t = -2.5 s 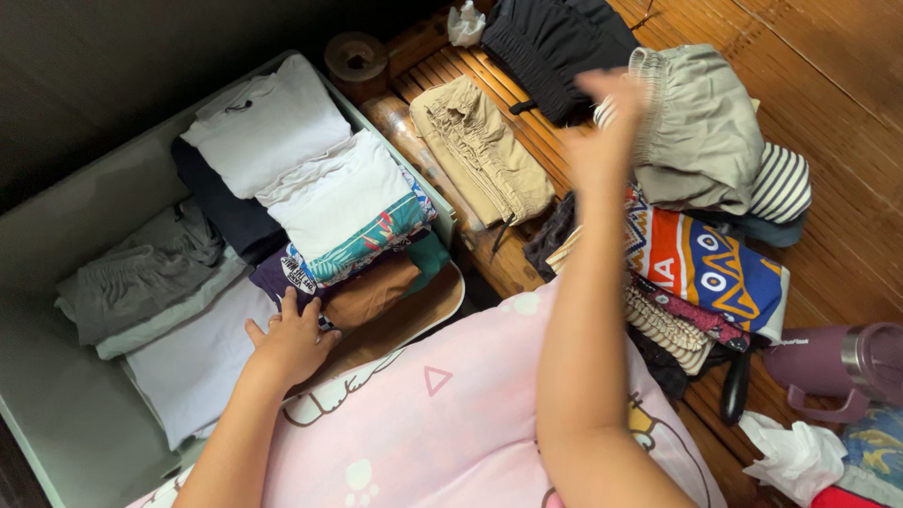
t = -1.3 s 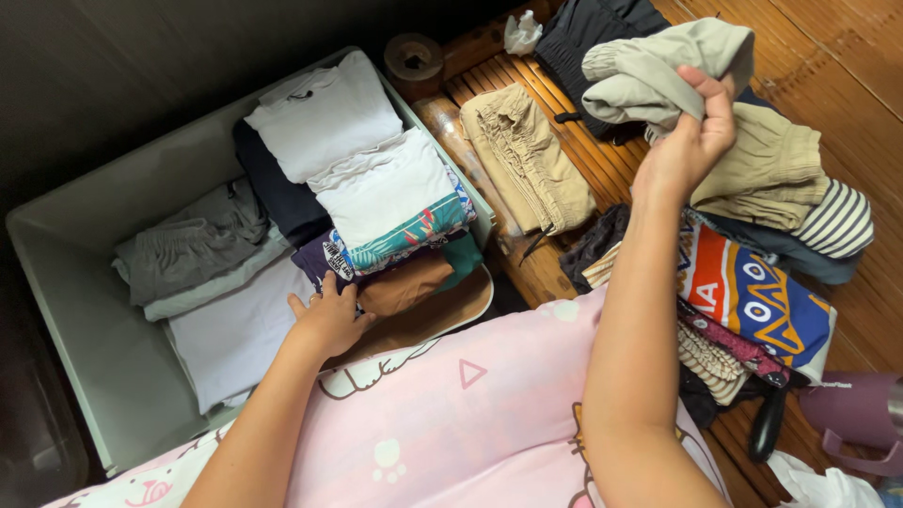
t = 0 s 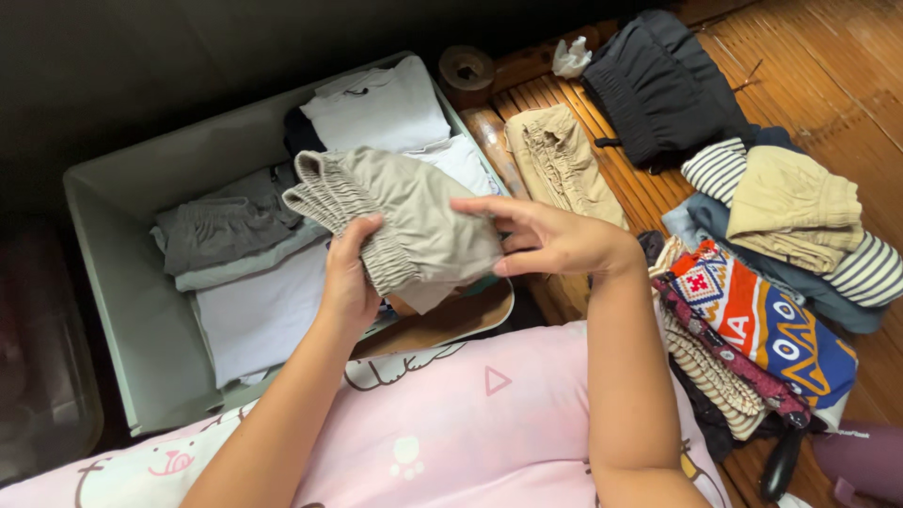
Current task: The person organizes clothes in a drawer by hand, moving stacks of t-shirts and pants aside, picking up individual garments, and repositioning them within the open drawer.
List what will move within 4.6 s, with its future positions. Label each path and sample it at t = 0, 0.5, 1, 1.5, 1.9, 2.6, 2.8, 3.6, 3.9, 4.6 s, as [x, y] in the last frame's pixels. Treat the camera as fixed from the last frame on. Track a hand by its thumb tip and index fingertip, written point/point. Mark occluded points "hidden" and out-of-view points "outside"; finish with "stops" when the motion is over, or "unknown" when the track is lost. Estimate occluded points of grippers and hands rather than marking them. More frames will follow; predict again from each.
light grey shorts: [402, 223] [505, 135] [547, 223] stops
pale khaki shorts: [793, 209] [793, 209] [793, 209] [800, 197] [879, 97] [554, 175] stops
black and white striped garment: [864, 268] [864, 268] [864, 268] [864, 268] [864, 268] [753, 195] [747, 187] [599, 142] [608, 145] [608, 145]
slate blue elastic-waist pants: [797, 279] [797, 279] [797, 279] [797, 279] [797, 279] [797, 279] [797, 279] [797, 279] [797, 279] [828, 270]
left hand: [367, 216]/[383, 203] [403, 221]/[398, 188] [411, 231]/[417, 211] [421, 233]/[428, 213] [424, 237]/[431, 218] [429, 240]/[436, 223] [430, 240]/[435, 223] [437, 246]/[442, 231] stops
right hand: [503, 260]/[455, 197] [534, 176]/[546, 93] [669, 183]/[689, 156] [769, 245]/[780, 189] [886, 111]/[894, 76] [739, 228]/[771, 177] [748, 219]/[762, 175] [609, 184]/[600, 151] [748, 273]/[757, 207] [759, 250]/[777, 215]

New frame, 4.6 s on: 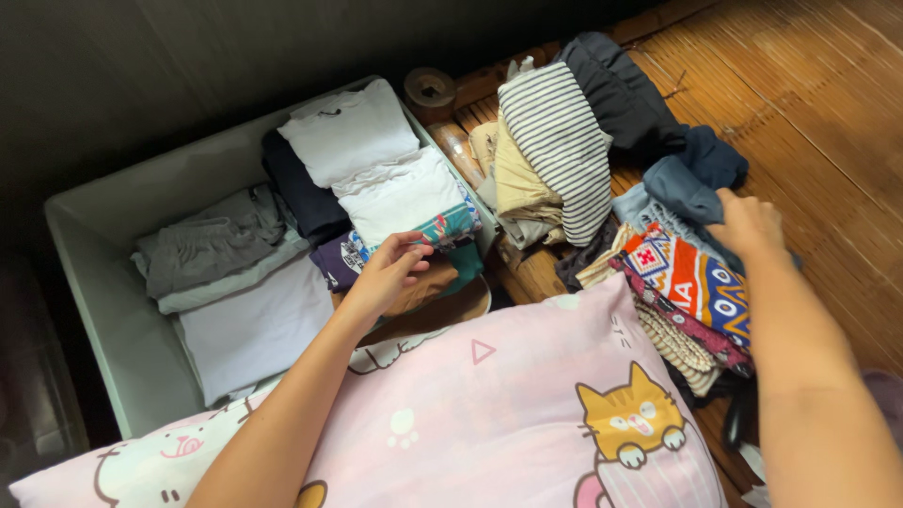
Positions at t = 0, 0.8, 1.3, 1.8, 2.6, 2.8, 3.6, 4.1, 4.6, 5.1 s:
slate blue elastic-waist pants: [691, 195] [645, 232] [675, 157] [427, 128] [235, 255] [177, 229] [98, 252] [112, 273] [144, 289] [153, 290]
light blue folded pants: [635, 207] [635, 207] [697, 197] [575, 125] [306, 221] [279, 173] [248, 199] [246, 210] stops
left hand: [420, 249]/[424, 237] [414, 256]/[420, 242] [409, 254]/[413, 241] [398, 205]/[414, 186] [239, 222]/[267, 220] [139, 236]/[155, 229] [15, 242]/[26, 234] [29, 255]/[36, 247] [74, 270]/[96, 267] [122, 278]/[127, 269]
right hand: [709, 227]/[720, 195] [673, 225]/[673, 173] [715, 211]/[771, 147] [609, 115]/[612, 102] [314, 195]/[312, 204] [309, 155]/[292, 167] [230, 223]/[217, 245] [223, 265]/[185, 234] [235, 265]/[186, 223] [241, 281]/[187, 226]

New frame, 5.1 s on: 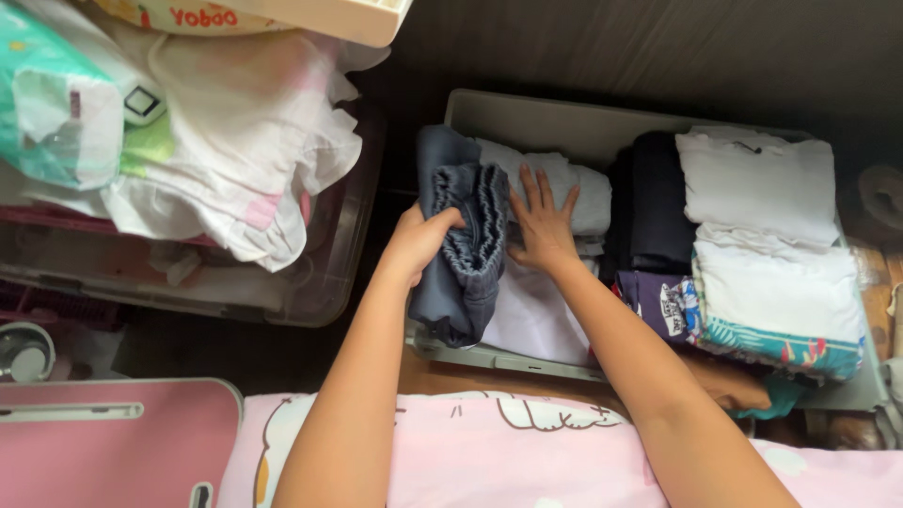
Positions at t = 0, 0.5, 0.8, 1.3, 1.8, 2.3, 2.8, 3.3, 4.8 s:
slate blue elastic-waist pants: [460, 233] [505, 227] [584, 229] [650, 272] [651, 261] [667, 266] [648, 264] [708, 305] [622, 234]
light blue folded pants: [562, 190] [532, 184] stops
grey-green plastic drawer: [642, 247] [642, 247] [642, 247] [642, 247] [642, 247] [642, 247] [640, 255] [629, 258] [616, 259]
left hand: [459, 219]/[459, 207] [515, 221]/[490, 197] [557, 192]/[561, 182] [430, 240]/[426, 247] [412, 227]/[420, 246] [405, 164]/[429, 182] [436, 229]/[418, 196] [430, 231]/[407, 199] [576, 217]/[569, 169]
right hand: [512, 254]/[507, 181] [539, 178]/[530, 179] [624, 195]/[593, 198] [687, 254]/[660, 249] [684, 241]/[663, 234] [704, 244]/[679, 237] [688, 239]/[665, 224] [760, 278]/[717, 261] [710, 217]/[684, 216]

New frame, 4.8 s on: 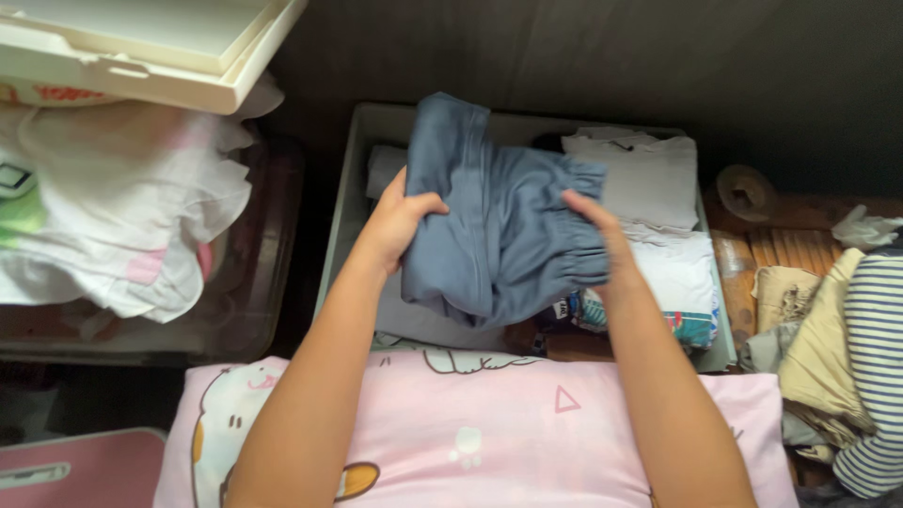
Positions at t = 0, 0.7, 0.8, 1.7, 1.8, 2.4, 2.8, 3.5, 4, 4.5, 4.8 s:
slate blue elastic-waist pants: [494, 219] [501, 195] [506, 203] [521, 205] [518, 206] [516, 208] [522, 203] [432, 175] [423, 168] [487, 135] [467, 163]
left hand: [441, 205]/[441, 164] [538, 277]/[500, 200] [547, 300]/[535, 220] [519, 310]/[489, 214] [519, 310]/[490, 215] [519, 307]/[489, 217] [504, 307]/[488, 215] [490, 333]/[486, 302] [494, 319]/[488, 306] [450, 288]/[454, 285] [453, 286]/[457, 283]
right hand: [571, 199]/[555, 199] [512, 217]/[520, 193] [517, 213]/[506, 213] [532, 200]/[514, 202] [532, 199]/[514, 201] [530, 200]/[514, 202] [524, 212]/[516, 210] [418, 223]/[400, 153] [439, 199]/[420, 138] [484, 160]/[491, 147] [470, 176]/[458, 173]

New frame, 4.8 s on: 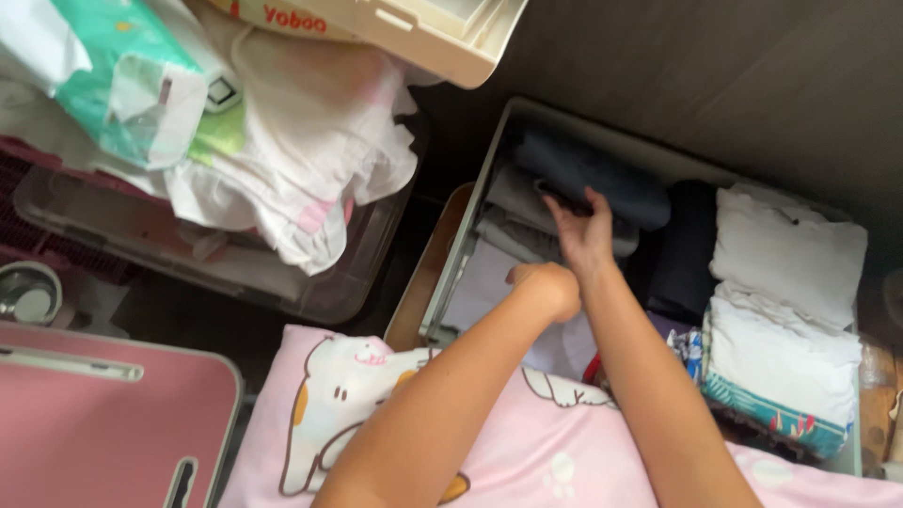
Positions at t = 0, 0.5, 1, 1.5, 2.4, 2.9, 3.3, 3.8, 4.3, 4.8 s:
slate blue elastic-waist pants: [593, 176] [704, 95] [571, 174] [566, 174] [584, 180] [588, 178] [584, 213] stops
left hand: [557, 310]/[556, 305] [558, 313]/[556, 309] [559, 231]/[556, 167] [507, 208]/[549, 161] [495, 153]/[493, 120] [502, 153]/[500, 124] [501, 167]/[494, 123] [729, 387]/[753, 334] [686, 416]/[702, 383] [685, 418]/[706, 389]
right hand: [591, 191]/[572, 183] [653, 164]/[728, 136] [557, 212]/[560, 157] [577, 244]/[582, 175] [538, 245]/[559, 157] [550, 235]/[556, 157] [677, 303]/[700, 248] [845, 427]/[885, 406] outside outside

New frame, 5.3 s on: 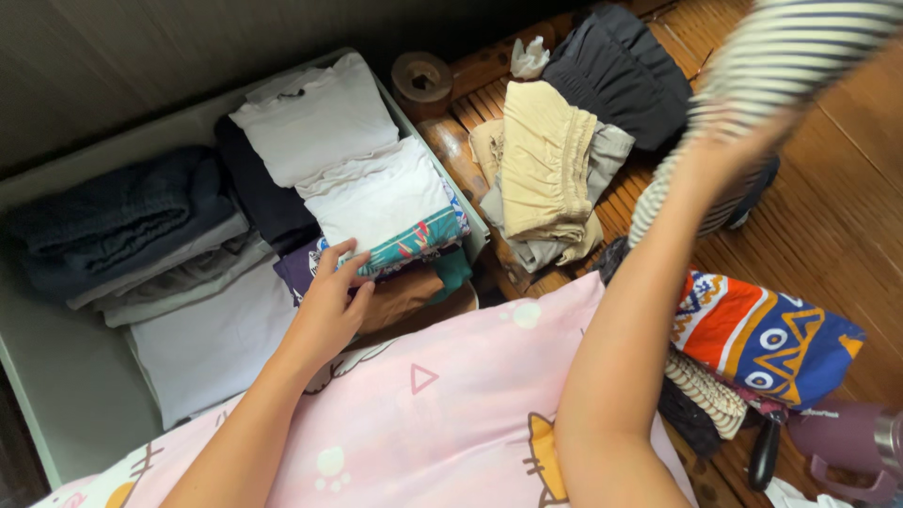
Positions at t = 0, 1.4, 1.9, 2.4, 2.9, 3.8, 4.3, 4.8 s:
pale khaki shorts: [546, 159] [580, 140] [531, 152] stops
black and white striped garment: [755, 85] [636, 185] stops
orange and blue patterned garment: [762, 339] [762, 339] [762, 339] [762, 339] [690, 337] [797, 304] [695, 340] [692, 357]
left hand: [370, 286]/[370, 254] [372, 294]/[375, 258] [381, 289]/[384, 260] [407, 324]/[402, 285] [394, 320]/[391, 287] [386, 315]/[386, 290] stops
right hand: [726, 100]/[808, 96] [580, 144]/[590, 121] [465, 167]/[485, 132] [689, 301]/[707, 244] [683, 292]/[696, 291] [824, 262]/[780, 267] [688, 328]/[679, 315] [690, 358]/[686, 322]

